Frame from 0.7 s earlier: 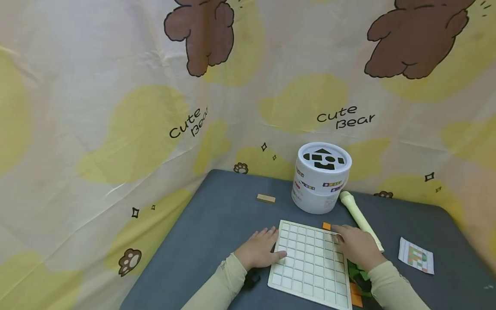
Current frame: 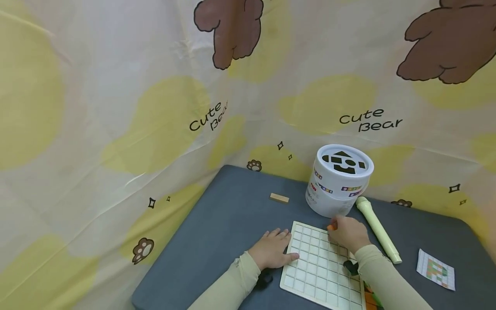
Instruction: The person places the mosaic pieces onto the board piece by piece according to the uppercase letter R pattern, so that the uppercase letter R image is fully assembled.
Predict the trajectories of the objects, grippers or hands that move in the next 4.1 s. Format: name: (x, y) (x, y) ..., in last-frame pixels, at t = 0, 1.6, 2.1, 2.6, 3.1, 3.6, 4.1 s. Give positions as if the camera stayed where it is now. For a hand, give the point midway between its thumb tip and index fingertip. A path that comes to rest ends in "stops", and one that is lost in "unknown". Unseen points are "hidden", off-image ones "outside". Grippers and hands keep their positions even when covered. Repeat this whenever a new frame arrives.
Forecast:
orange square tile: (330, 227) (315, 239) stops
light green square tile: hidden (370, 246) (324, 242) stops
orange square tile: hidden (365, 255) (365, 255) (365, 255) (366, 256) (336, 246) (334, 245)
right hand: (327, 233) (365, 249) (324, 248) (362, 255) (360, 252) (331, 243) (329, 245)

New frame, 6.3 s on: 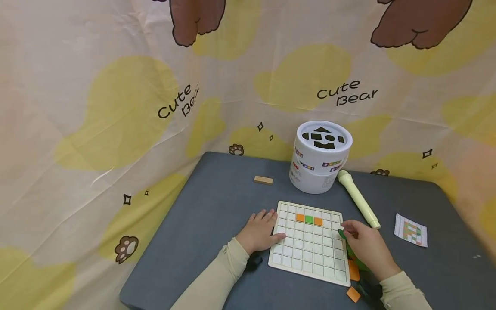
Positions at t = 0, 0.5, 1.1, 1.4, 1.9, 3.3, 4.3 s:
dark green quarter-circle tile: (342, 232) (326, 223) stops
light green square tile: (362, 244) (362, 244) (362, 244) (362, 244) (362, 244) (358, 238) (300, 225)
right hand: (340, 231) (321, 226) (341, 225) (363, 228) (358, 232) (353, 241) (301, 231)

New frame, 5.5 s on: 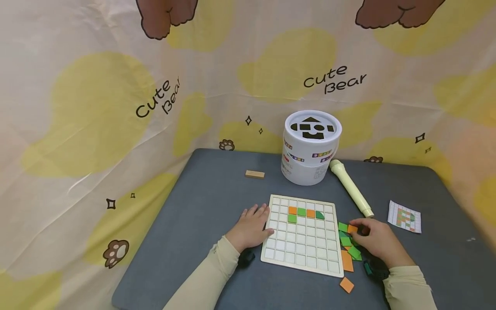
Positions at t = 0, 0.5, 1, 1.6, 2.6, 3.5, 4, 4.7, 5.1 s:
orange square tile: (352, 229) (352, 230) (357, 238) (363, 247) (357, 240) (292, 227) stops
right hand: (348, 231) (347, 233) (350, 237) (357, 251) (349, 245) (289, 234) (347, 225) stops

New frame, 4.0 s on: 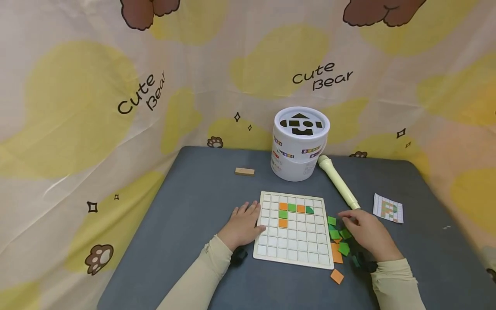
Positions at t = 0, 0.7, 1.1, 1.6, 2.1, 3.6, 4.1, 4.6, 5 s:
light green square tile: (332, 221) (334, 223) (339, 222) (326, 217) (291, 224) stops
orange square tile: hidden (336, 237) (336, 237) hidden hidden (335, 238) (336, 237) (321, 228) (301, 225)
right hand: (335, 219) (333, 223) (336, 223) (323, 219) (291, 229) (330, 243) (331, 241) (318, 233) (298, 229)

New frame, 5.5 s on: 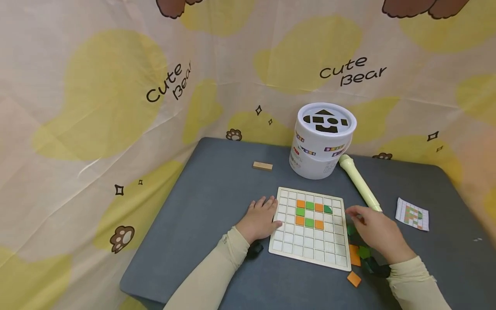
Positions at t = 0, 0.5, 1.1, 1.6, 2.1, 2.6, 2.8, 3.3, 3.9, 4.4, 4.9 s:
light green square tile: (370, 237) (370, 236) (341, 223) (328, 216) stops
dark green quarter-circle tile: (350, 230) (350, 230) hidden hidden (351, 230) (349, 225) (350, 226) (342, 228) (329, 227) stops
right hand: (344, 219) (364, 237) (338, 226) (325, 222) (347, 232) (344, 228) (346, 227) (336, 231) (324, 230) (325, 228) (328, 228)

